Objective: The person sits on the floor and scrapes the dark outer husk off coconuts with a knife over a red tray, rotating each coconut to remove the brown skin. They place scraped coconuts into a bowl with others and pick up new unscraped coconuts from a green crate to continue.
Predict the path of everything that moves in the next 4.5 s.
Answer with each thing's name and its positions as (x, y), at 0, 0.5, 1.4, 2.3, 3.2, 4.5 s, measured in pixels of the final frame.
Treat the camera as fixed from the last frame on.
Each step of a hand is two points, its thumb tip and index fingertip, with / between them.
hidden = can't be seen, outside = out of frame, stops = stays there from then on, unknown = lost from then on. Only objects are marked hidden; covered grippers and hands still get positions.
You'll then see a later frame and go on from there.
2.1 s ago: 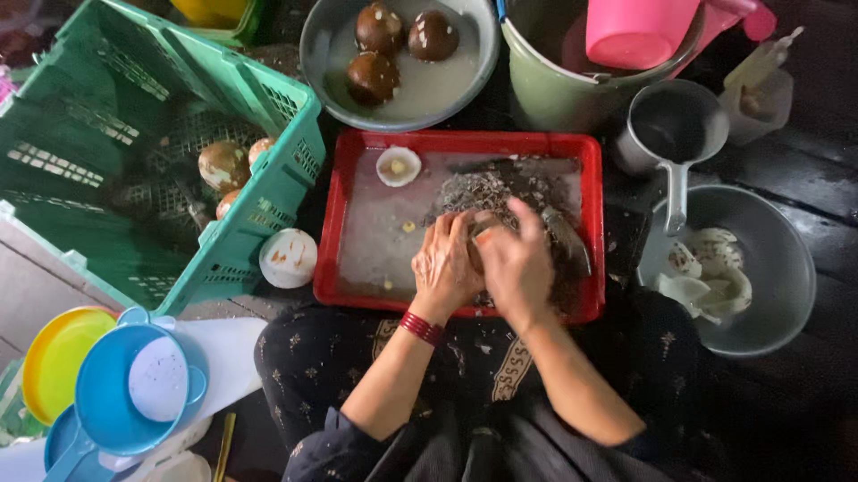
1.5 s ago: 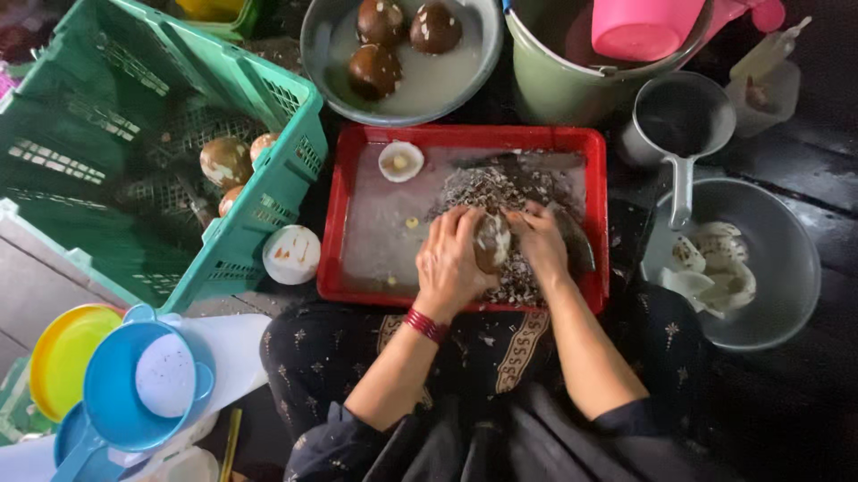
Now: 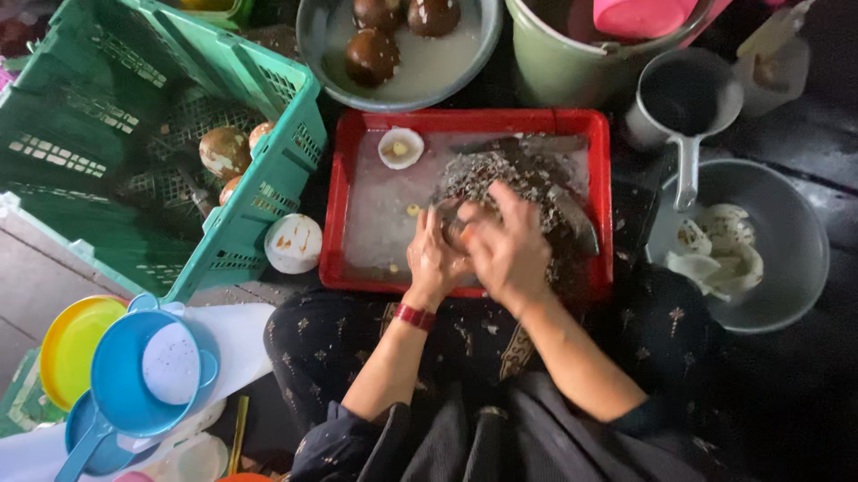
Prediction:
round partly peeled coconut: (460, 238) (468, 218) (458, 223) (474, 238) (478, 242) (471, 243)
small dark peeling knife: (452, 212) (462, 189) (451, 205) (501, 185) (498, 189) (447, 229)
left hand: (490, 240)/(455, 196) (491, 229)/(458, 195) (482, 226)/(448, 187) (486, 286)/(446, 190) (494, 277)/(468, 201) (496, 259)/(481, 232)
right hand: (471, 224)/(472, 203) (481, 208)/(485, 198) (469, 219)/(467, 198) (512, 209)/(497, 201) (510, 212)/(499, 208) (476, 236)/(473, 215)

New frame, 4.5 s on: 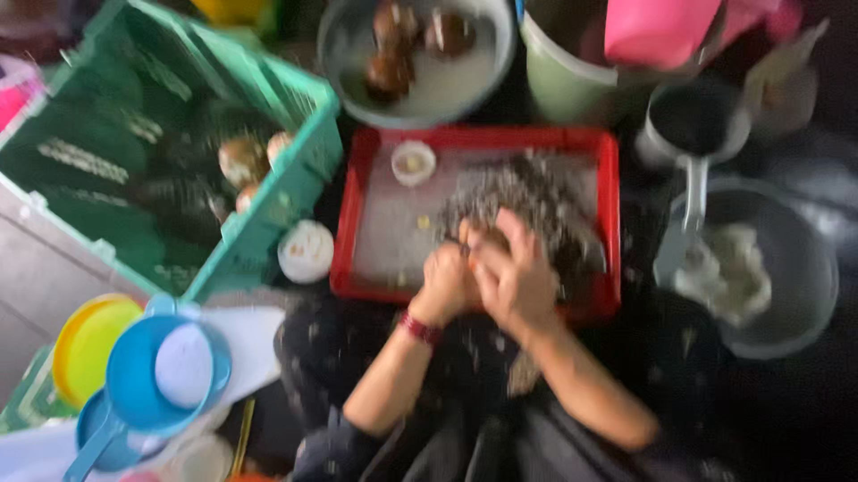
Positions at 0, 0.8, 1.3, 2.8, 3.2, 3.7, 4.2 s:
left hand: (504, 274)/(490, 247) (502, 282)/(480, 224) (504, 274)/(491, 237) (498, 286)/(483, 225) (498, 287)/(491, 225) (506, 284)/(487, 223) (485, 303)/(478, 228)
right hand: (486, 252)/(483, 230) (499, 227)/(495, 223) (491, 250)/(490, 236) (502, 221)/(495, 226) (495, 224)/(486, 218) (495, 221)/(495, 216) (517, 227)/(503, 227)

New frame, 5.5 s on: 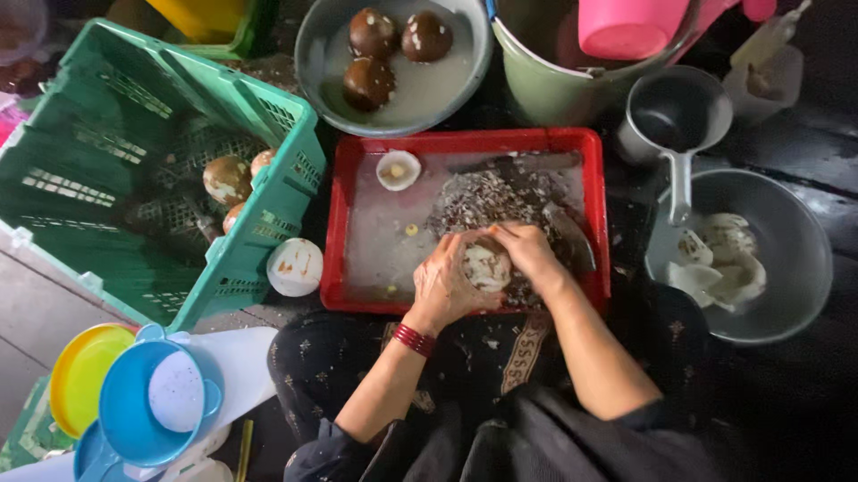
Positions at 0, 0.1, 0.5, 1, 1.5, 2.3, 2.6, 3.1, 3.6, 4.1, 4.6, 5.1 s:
small dark peeling knife: hidden hidden (508, 212) hidden hidden hidden hidden hidden (498, 196) hidden hidden hidden
left hand: (496, 297)/(482, 234) (497, 294)/(480, 229) (506, 284)/(473, 231) (500, 284)/(467, 230) (494, 279)/(462, 236) (494, 283)/(466, 229) (481, 278)/(484, 233) (497, 289)/(452, 220) (496, 280)/(448, 225) (500, 282)/(478, 232) (500, 286)/(472, 232) (500, 287)/(470, 226)
right hand: (486, 228)/(479, 230) (482, 237)/(480, 227) (516, 219)/(500, 222) (497, 231)/(490, 223) (491, 249)/(488, 235) (490, 232)/(487, 223) (504, 221)/(493, 218) (489, 232)/(485, 232) (507, 216)/(490, 217) (487, 224)/(476, 231) (489, 231)/(483, 226) (507, 221)/(498, 220)

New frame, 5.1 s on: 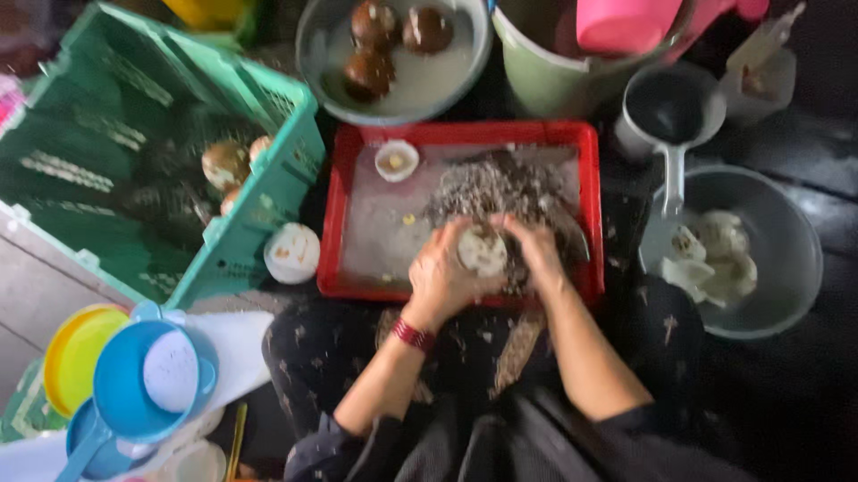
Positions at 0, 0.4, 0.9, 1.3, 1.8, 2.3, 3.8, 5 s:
small dark peeling knife: hidden hidden (454, 235) (447, 231) (459, 241) (471, 251) (504, 200) hidden
left hand: (497, 279)/(468, 218) (497, 280)/(460, 219) (500, 266)/(479, 218) (488, 270)/(473, 245) (497, 274)/(472, 219) (500, 267)/(470, 217) (495, 279)/(486, 219) (483, 278)/(475, 218)
right hand: (505, 215)/(496, 214) (490, 245)/(487, 238) (481, 239)/(478, 228) (477, 248)/(477, 233) (481, 234)/(482, 225) (501, 229)/(497, 218) (512, 218)/(500, 220) (498, 203)/(486, 205)

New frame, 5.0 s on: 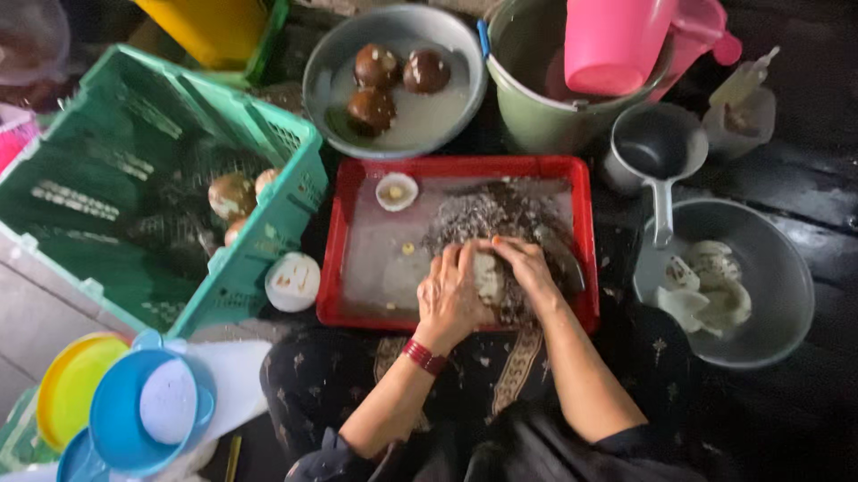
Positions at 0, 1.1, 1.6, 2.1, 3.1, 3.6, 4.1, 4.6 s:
round partly peeled coconut: (483, 276) (469, 269) (459, 279) (466, 269) (477, 266) (472, 268) (463, 275) (472, 265)
small dark peeling knife: hidden (495, 226) (445, 280) hidden hidden hidden hidden (471, 214)
left hand: (481, 305)/(473, 246) (487, 298)/(437, 236) (486, 292)/(475, 249) (493, 297)/(456, 241) (486, 300)/(468, 238) (481, 302)/(464, 239) (483, 279)/(464, 237) (471, 304)/(460, 234)
right hand: (495, 232)/(484, 234) (500, 245)/(487, 241) (456, 287)/(456, 265) (479, 244)/(480, 236) (500, 241)/(488, 239) (487, 251)/(485, 249) (476, 262)/(479, 251) (484, 235)/(477, 240)

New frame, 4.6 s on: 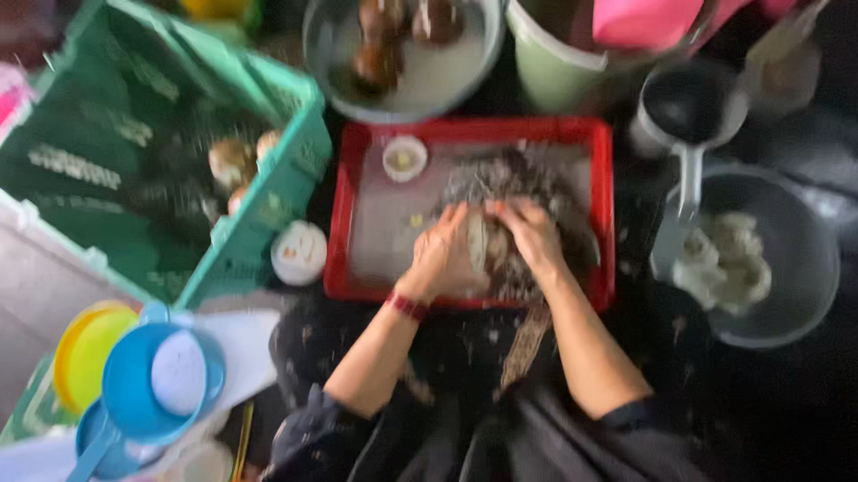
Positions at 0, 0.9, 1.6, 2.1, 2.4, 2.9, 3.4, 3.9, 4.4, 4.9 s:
small dark peeling knife: (483, 191) (483, 196) (486, 200) (506, 212) (492, 209) (505, 202) (517, 195) (513, 188) (496, 199) (503, 205)
left hand: (481, 285)/(471, 213) (493, 266)/(473, 221) (498, 272)/(481, 214) (504, 279)/(484, 219) (501, 278)/(484, 212) (496, 266)/(481, 213) (496, 273)/(467, 205) (501, 270)/(478, 214) (499, 264)/(473, 214) (497, 280)/(482, 220)
right hand: (496, 214)/(488, 219) (489, 220)/(486, 214) (494, 221)/(493, 216) (502, 217)/(503, 212) (495, 224)/(490, 216) (503, 223)/(503, 220) (526, 216)/(515, 218) (506, 217)/(500, 203) (497, 220)/(493, 215) (520, 237)/(510, 231)

